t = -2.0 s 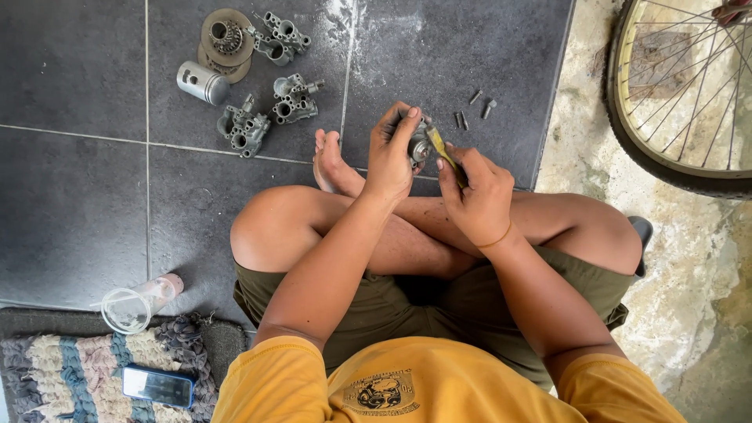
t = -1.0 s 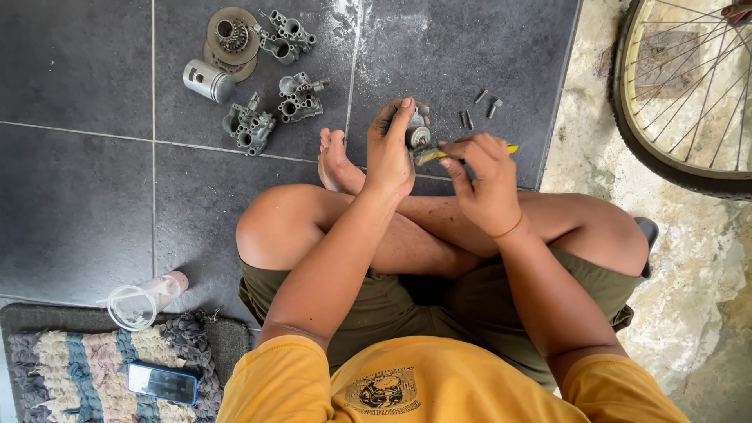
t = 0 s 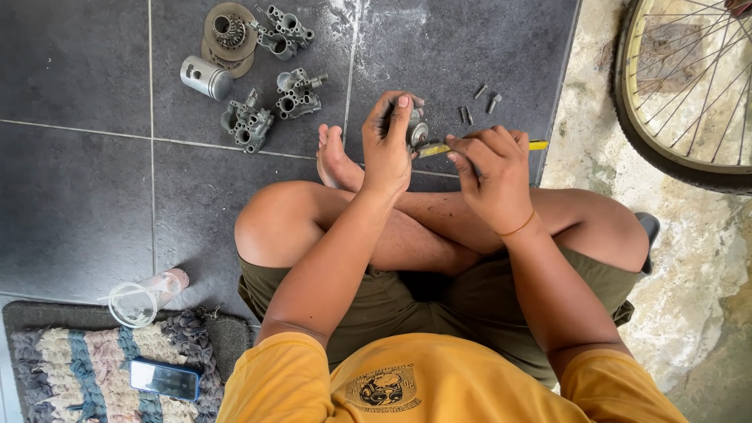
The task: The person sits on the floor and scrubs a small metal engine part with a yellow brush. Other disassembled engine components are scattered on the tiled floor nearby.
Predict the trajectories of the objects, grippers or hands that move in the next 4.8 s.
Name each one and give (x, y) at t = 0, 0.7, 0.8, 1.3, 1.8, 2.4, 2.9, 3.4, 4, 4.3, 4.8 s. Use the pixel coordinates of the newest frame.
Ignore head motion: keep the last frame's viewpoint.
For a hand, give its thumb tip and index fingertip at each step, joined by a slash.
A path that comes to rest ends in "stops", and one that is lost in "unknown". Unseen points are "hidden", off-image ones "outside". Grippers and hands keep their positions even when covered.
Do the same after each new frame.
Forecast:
small metal carburetor part with orange float: (417, 127) (418, 128) (418, 129) (412, 127) (414, 130) (414, 130) (412, 128) (416, 131) (420, 142) (421, 145) (425, 147)
yellow brush: (472, 147) (470, 147) (482, 137) (460, 154) (446, 163) (445, 160) (441, 163) (456, 159) (465, 149) (467, 153) (477, 140)
left hand: (402, 96)/(416, 105) (408, 95)/(422, 107) (407, 95)/(423, 108) (389, 95)/(413, 101) (395, 103)/(412, 105) (400, 104)/(416, 109) (395, 102)/(412, 109) (399, 97)/(420, 100) (410, 112)/(427, 115) (413, 118)/(430, 119) (419, 122)/(434, 117)
right hand: (451, 149)/(446, 146) (448, 154)/(442, 151) (461, 141)/(455, 134) (446, 153)/(441, 150) (435, 156)/(438, 158) (436, 155)/(440, 158) (435, 165)/(439, 166) (451, 156)/(450, 154) (462, 147)/(461, 137) (458, 148)/(454, 141) (482, 134)/(467, 130)

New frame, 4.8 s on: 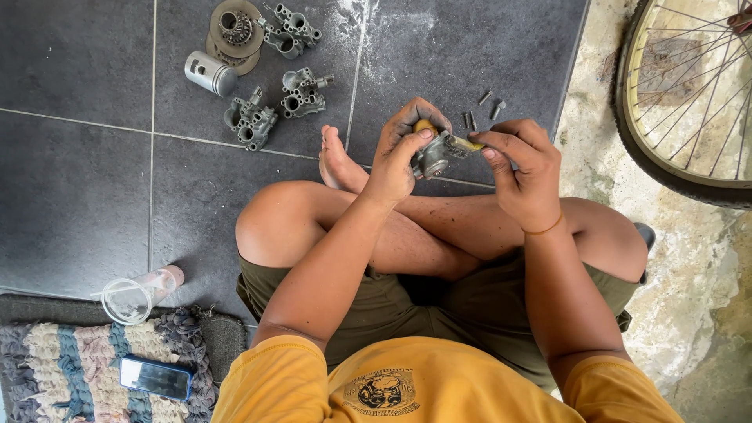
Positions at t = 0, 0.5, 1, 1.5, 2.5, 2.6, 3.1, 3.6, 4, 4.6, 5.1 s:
small metal carburetor part with orange float: (431, 152) (435, 154) (438, 162) (442, 161) (434, 120) (438, 119) (449, 130) (444, 140) (443, 140) (439, 126) (435, 121)
yellow brush: (484, 147) (485, 155) (490, 156) (490, 153) (498, 141) (501, 138) (503, 141) (512, 123) (491, 140) (482, 143) (481, 140)
left hand: (427, 126)/(441, 122) (437, 135)/(449, 123) (441, 140)/(456, 124) (445, 143)/(459, 127) (444, 124)/(434, 91) (451, 129)/(440, 95) (454, 135)/(445, 91) (438, 131)/(448, 112) (443, 131)/(451, 115) (453, 128)/(448, 91) (453, 125)/(444, 101)
right hand: (490, 141)/(475, 137) (476, 151)/(465, 149) (479, 154)/(470, 154) (482, 152)/(472, 150) (491, 136)/(488, 135) (500, 136)/(496, 133) (497, 136)/(491, 131) (510, 125)/(506, 120) (481, 137)/(480, 133) (475, 141)/(476, 136) (484, 140)/(479, 129)

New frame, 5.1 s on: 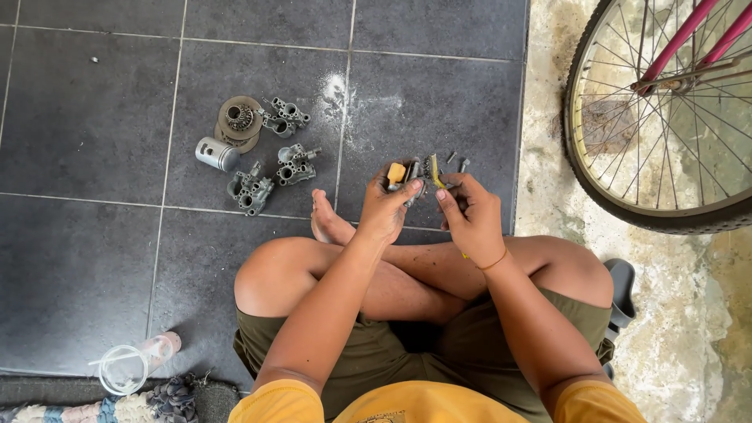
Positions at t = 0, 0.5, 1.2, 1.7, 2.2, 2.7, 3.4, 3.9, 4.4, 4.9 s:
small metal carburetor part with orange float: (405, 179) (395, 181) (400, 179) (397, 182) (377, 175) (382, 177) (382, 172) (392, 178) (401, 173) (403, 175)
yellow brush: (443, 190) (435, 192) (430, 199) (432, 194) (417, 206) (420, 200) (419, 202) (429, 195) (431, 187) (436, 190)
left hand: (420, 181)/(412, 163) (394, 165)/(404, 159) (390, 166)/(398, 163) (400, 170)/(403, 175) (386, 163)/(390, 165) (391, 163)/(393, 167) (393, 158)/(391, 168) (407, 167)/(406, 172) (411, 162)/(408, 171) (410, 160)/(411, 167)
right hand: (446, 191)/(440, 182) (437, 201)/(434, 173) (430, 203)/(424, 185) (434, 198)/(426, 182) (420, 213)/(412, 198) (424, 203)/(416, 192) (422, 207)/(415, 194) (430, 199)/(425, 185) (434, 194)/(429, 180) (436, 197)/(431, 183)

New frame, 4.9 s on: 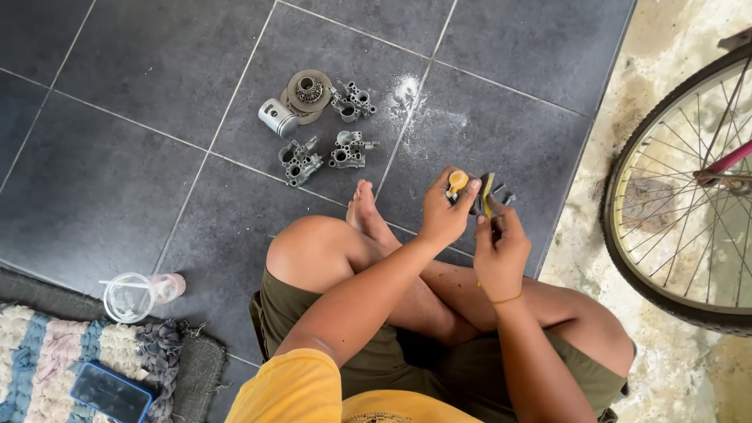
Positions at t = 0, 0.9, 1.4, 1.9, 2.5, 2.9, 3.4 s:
yellow brush: (489, 214) (507, 214) (494, 220) (499, 218) (494, 232) (489, 229) (478, 231)
left hand: (474, 178)/(472, 186) (462, 175)/(484, 180) (437, 167)/(474, 174) (448, 180)/(474, 174) (466, 185)/(479, 185) (465, 185)/(478, 188) (453, 174)/(468, 179)
right hand: (488, 221)/(486, 206) (507, 221)/(509, 202) (493, 229)/(498, 207) (498, 226)/(504, 205) (493, 236)/(493, 220) (485, 233)/(486, 218) (472, 235)/(478, 218)

